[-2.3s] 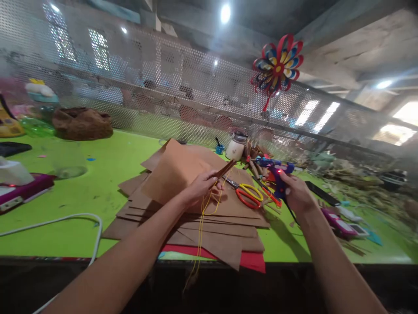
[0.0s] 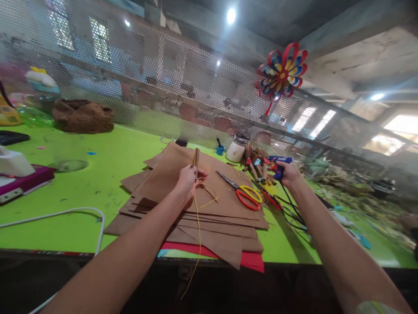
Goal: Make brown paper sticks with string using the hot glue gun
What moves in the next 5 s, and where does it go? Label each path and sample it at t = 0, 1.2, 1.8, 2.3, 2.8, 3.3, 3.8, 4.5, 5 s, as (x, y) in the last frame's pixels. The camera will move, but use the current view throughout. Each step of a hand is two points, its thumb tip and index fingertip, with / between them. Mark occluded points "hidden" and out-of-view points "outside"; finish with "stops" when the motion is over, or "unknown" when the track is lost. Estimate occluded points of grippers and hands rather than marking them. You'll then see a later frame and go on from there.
folded brown paper stick with yellow string: (196, 163) (209, 169) (212, 170) stops
left hand: (198, 169)/(199, 167) (208, 176)/(209, 178) (211, 176)/(211, 178) (213, 177)/(213, 178) (213, 176)/(214, 178) (214, 177)/(215, 177) (215, 178)/(217, 178) (213, 177)/(214, 178) (214, 178)/(214, 178)

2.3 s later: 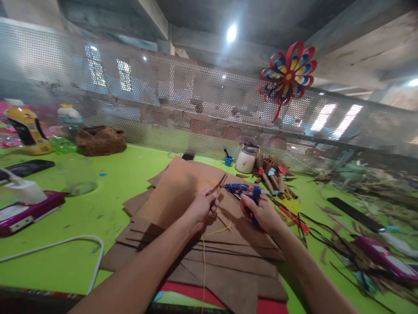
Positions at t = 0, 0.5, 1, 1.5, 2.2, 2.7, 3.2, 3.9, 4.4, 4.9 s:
blue hot glue gun: (246, 191) (249, 190) (253, 186) (256, 184) (251, 187) (255, 184) (253, 186) (256, 185) (250, 189) (247, 191)
right hand: (242, 196)/(245, 213) (244, 193)/(246, 210) (248, 189)/(250, 205) (251, 187)/(252, 198) (247, 191)/(248, 204) (250, 188)/(248, 199) (249, 189)/(248, 200) (251, 187)/(248, 197) (247, 191)/(243, 201) (244, 194)/(242, 205)

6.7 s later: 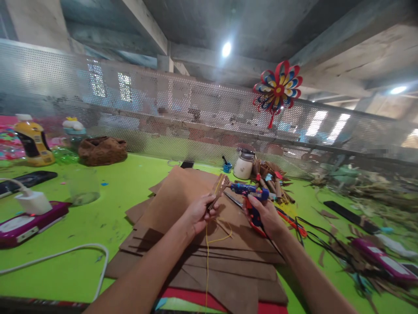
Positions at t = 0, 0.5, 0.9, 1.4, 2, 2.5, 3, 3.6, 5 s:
blue hot glue gun: (253, 192) (248, 193) (260, 188) (252, 194) (244, 203) stops
folded brown paper stick with yellow string: (219, 188) (221, 190) (223, 189) (221, 189) (227, 194) (232, 204) (235, 208) stops
left hand: (217, 198)/(222, 197) (220, 199)/(224, 198) (222, 201)/(223, 201) (220, 199)/(224, 197) (226, 203)/(228, 207) (230, 212)/(239, 206) (238, 210)/(239, 216) (239, 213)/(234, 220) (240, 217)/(239, 219)
right hand: (249, 197)/(246, 205) (244, 198)/(245, 212) (254, 190)/(252, 199) (245, 198)/(246, 200) (244, 193)/(243, 187) (234, 194)/(242, 182) (236, 198)/(239, 185) (237, 195)/(238, 190) (240, 198)/(240, 189)

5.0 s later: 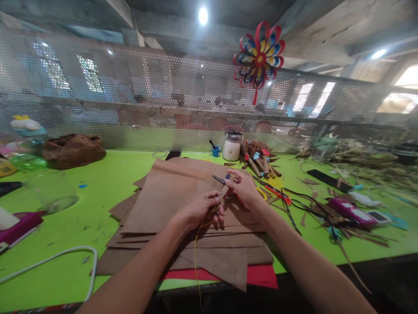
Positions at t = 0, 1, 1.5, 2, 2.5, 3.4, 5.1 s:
blue hot glue gun: (229, 179) (229, 179) (229, 179) (229, 179) (229, 179) (224, 188) (218, 185)
folded brown paper stick with yellow string: (223, 193) (216, 195) (212, 193) (200, 189) (195, 182) (197, 182) (199, 188)
left hand: (225, 199)/(225, 201) (218, 192)/(220, 194) (213, 188)/(217, 187) (200, 177)/(202, 179) (196, 176)/(197, 176) (197, 178)/(200, 177) (200, 181)/(201, 183)
right hand: (225, 181)/(226, 172) (226, 170)/(222, 178) (220, 184)/(222, 194) (203, 206)/(201, 211) (197, 221)/(201, 234) (232, 191)/(234, 190) (229, 190)/(230, 199)

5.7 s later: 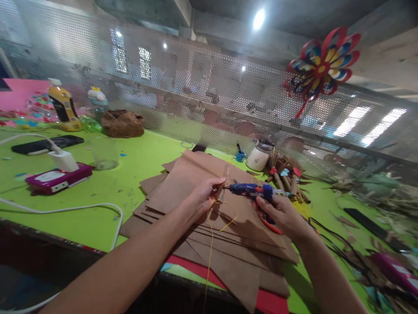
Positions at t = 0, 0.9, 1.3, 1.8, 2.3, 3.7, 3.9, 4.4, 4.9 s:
blue hot glue gun: (255, 191) (255, 190) (254, 193) (252, 199) (258, 190) (265, 197) (263, 192) (253, 201) (254, 191)
right hand: (257, 200)/(258, 211) (257, 198)/(259, 209) (256, 201)/(258, 213) (254, 207)/(260, 220) (259, 198)/(260, 211) (270, 206)/(266, 218) (268, 201)/(263, 211) (259, 208)/(255, 218) (252, 198)/(252, 193)

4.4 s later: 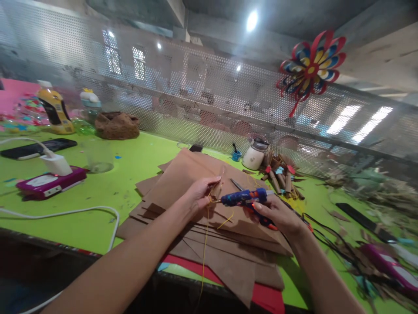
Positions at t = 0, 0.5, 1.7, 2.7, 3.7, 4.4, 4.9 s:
blue hot glue gun: (248, 199) (249, 189) (246, 192) stops
folded brown paper stick with yellow string: (219, 185) (216, 183) (225, 183) (225, 182) (224, 183) (221, 187) (229, 182)
left hand: (221, 179)/(223, 182) (220, 179)/(218, 182) (229, 182)/(228, 183) (234, 185)/(230, 186) (232, 183)/(230, 186) (224, 175)/(225, 181) (228, 179)/(233, 184)
right hand: (254, 206)/(250, 215) (248, 196)/(247, 192) (225, 194)/(226, 197) (228, 194)/(227, 203) (225, 195)/(224, 208) (222, 204)/(218, 207) (225, 198)/(223, 201)

